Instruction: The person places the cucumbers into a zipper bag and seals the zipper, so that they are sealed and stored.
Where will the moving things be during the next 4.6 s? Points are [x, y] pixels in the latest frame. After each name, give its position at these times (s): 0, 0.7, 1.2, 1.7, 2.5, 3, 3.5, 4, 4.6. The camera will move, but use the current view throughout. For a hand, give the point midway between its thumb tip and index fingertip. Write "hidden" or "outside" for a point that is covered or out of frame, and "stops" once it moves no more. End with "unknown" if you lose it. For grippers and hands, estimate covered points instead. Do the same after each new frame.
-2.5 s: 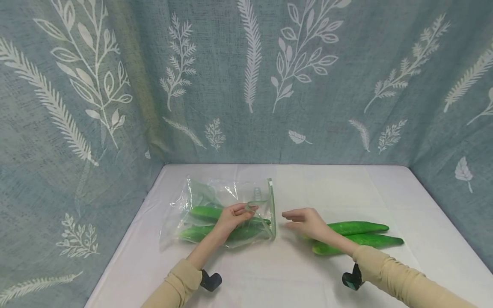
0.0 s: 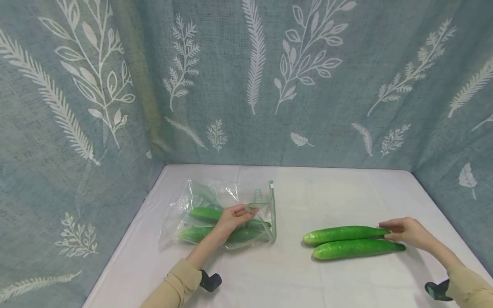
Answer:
green cucumber: [345, 233] [345, 232] [345, 231] [344, 229] [343, 228] [343, 222] [340, 222] [334, 216] [321, 215]
right hand: [367, 230] [369, 232] [369, 229] [369, 224] [371, 224] [371, 222] [367, 221] [362, 216] [347, 212]

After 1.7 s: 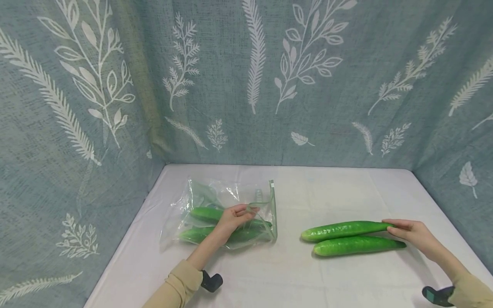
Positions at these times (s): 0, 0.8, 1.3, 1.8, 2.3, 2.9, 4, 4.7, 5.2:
green cucumber: [344, 228] [344, 227] [344, 221] [341, 221] [335, 215] [322, 214] [302, 212] [287, 212] [277, 210]
right hand: [370, 223] [372, 223] [372, 221] [368, 220] [363, 215] [348, 211] [330, 207] [314, 207] [305, 207]

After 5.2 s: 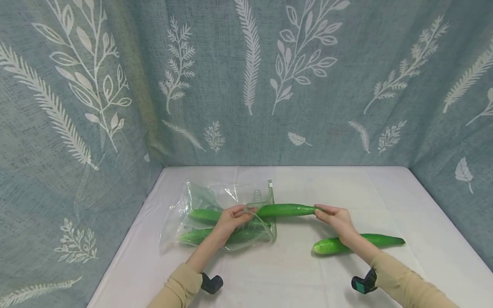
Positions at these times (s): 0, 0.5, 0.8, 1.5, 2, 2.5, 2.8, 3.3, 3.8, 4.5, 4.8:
green cucumber: [276, 210] [265, 210] [259, 210] [242, 208] [234, 208] stops
right hand: [303, 206] [291, 209] [282, 211] [267, 213] [259, 211] [259, 212] [261, 211] [264, 210] [264, 211] [274, 207] [280, 212]

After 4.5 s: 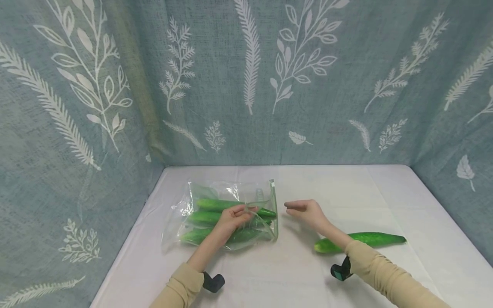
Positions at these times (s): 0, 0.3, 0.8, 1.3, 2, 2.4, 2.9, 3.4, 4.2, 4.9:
right hand: [275, 206] [281, 212] [298, 216] [319, 219] [354, 222] [370, 214] [380, 221] [381, 227] [381, 228] [382, 222]

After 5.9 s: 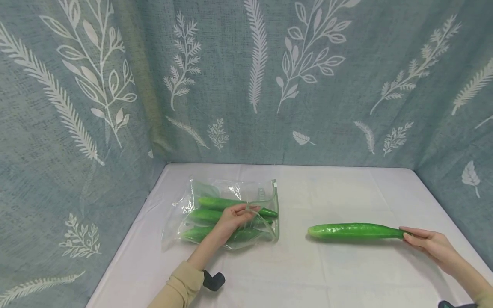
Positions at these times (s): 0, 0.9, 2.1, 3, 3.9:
green cucumber: [355, 233] [350, 222] [319, 215] [300, 209] [276, 202]

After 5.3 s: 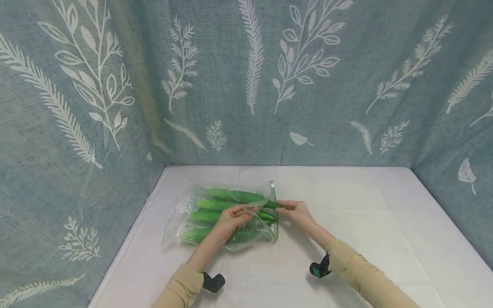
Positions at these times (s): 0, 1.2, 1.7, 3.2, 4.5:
clear zipper bag: [220, 216] [221, 217] [219, 216] [220, 218] [264, 192]
left hand: [242, 208] [247, 211] [256, 214] [264, 182] [224, 135]
right hand: [266, 204] [276, 211] [276, 223] [262, 257] [319, 160]

